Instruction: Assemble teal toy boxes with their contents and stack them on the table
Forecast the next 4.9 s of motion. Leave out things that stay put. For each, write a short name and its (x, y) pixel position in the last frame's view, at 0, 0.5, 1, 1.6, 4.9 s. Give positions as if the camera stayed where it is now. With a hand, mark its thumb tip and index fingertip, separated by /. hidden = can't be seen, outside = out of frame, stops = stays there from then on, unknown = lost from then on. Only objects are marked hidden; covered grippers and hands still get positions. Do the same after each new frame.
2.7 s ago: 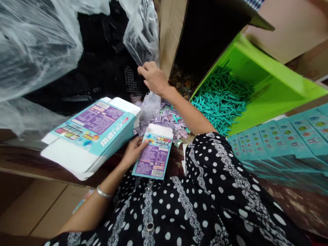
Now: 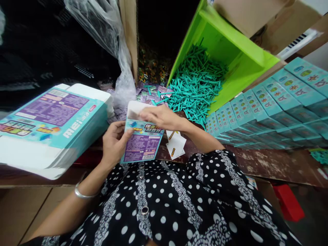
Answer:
teal and purple toy box: (142, 139) (149, 147) (152, 154) (152, 154) hidden
teal and purple toy box: (49, 123) (49, 123) (49, 123) (49, 123) (126, 164)
left hand: (133, 127)/(127, 123) (137, 133)/(134, 127) (141, 124)/(134, 131) (145, 128)/(142, 128) unknown
right hand: (137, 112)/(142, 120) (159, 132)/(157, 122) (159, 129)/(164, 131) (157, 130)/(153, 137) (158, 169)/(155, 159)

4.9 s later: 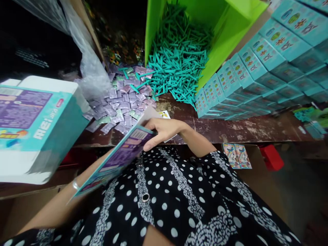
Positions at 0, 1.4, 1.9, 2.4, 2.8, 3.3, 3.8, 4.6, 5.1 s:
teal and purple toy box: (118, 156) hidden (125, 119) (130, 133) (134, 139) (137, 137) (121, 120) (113, 158) (109, 155)
white picture card: hidden (170, 125) (170, 122) (170, 120) (170, 120) (170, 120) (170, 120) (166, 123) (167, 118)
right hand: (143, 154)/(143, 146) (171, 126)/(174, 124) (147, 121)/(142, 95) (137, 105)/(140, 110) (136, 110)/(145, 113) (136, 112)/(143, 120) (148, 133)/(141, 110) (167, 122)/(171, 113) (165, 116)/(169, 118)

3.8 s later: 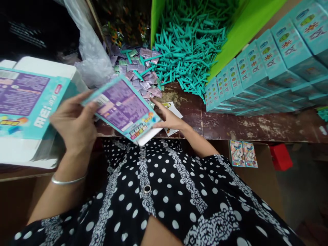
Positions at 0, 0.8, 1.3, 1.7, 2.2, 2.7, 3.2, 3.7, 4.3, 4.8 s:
teal and purple toy box: (123, 109) (119, 147) (114, 143) (121, 137) (119, 139) (118, 137) (120, 133) (120, 130) (123, 124) (122, 123)
white picture card: (174, 111) (171, 115) (172, 110) (139, 117) hidden hidden hidden hidden hidden hidden
teal plastic tool: hidden hidden hidden hidden hidden hidden (193, 67) (196, 52) hidden hidden
left hand: (101, 102)/(90, 93) (124, 138)/(116, 132) (119, 132)/(109, 133) (126, 126)/(118, 125) (123, 123)/(119, 123) (124, 122)/(119, 125) (125, 116)/(119, 120) (123, 111)/(118, 117) (117, 104)/(121, 112) (116, 103)/(121, 111)
right hand: (151, 127)/(145, 99) (172, 114)/(177, 105) (170, 108)/(174, 109) (137, 112)/(143, 113) (153, 103)/(150, 99) (150, 105)/(149, 101) (189, 75)/(185, 68) (202, 38)/(194, 50) (135, 31)/(135, 18) unknown

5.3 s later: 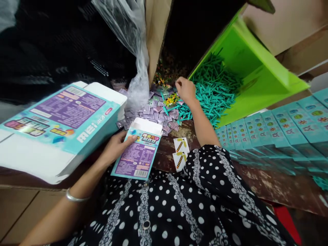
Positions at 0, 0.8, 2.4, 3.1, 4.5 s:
teal and purple toy box: (137, 152) (138, 154) (137, 154) (148, 147) (160, 162)
clear bag of colorful beads: (172, 99) (120, 64) hidden (161, 101) (169, 140)
left hand: (139, 135)/(137, 137) (137, 134)/(137, 138) (136, 134)/(137, 138) (143, 131)/(138, 130) (164, 145)/(156, 143)
right hand: (178, 84)/(175, 83) (121, 76)/(118, 74) unknown

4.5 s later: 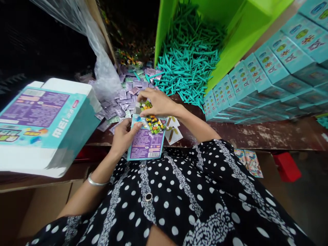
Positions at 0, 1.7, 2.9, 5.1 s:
teal and purple toy box: (147, 139) (141, 125) (145, 144) outside
left hand: (144, 123)/(139, 123) (137, 133)/(121, 122) unknown
right hand: (139, 115)/(137, 103) (133, 149)/(132, 128) (144, 125)/(142, 125) outside

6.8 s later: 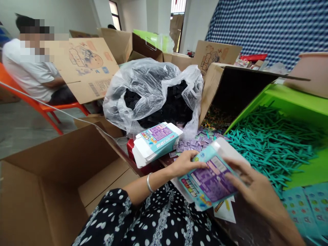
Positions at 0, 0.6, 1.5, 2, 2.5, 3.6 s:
teal and purple toy box: (208, 176) (196, 179) (192, 182) (191, 185) (199, 173) (166, 184)
white picture card: (224, 210) (224, 210) (224, 210) (224, 210) hidden (219, 205)
left hand: (211, 166)/(205, 163) (197, 151)/(193, 156) (194, 158)/(193, 156) (190, 169)/(191, 163) unknown
right hand: (230, 175)/(226, 160) (215, 161)/(210, 166) (201, 161)/(195, 163) (202, 172)/(198, 160) (225, 182)/(223, 171) (210, 219)/(210, 203)

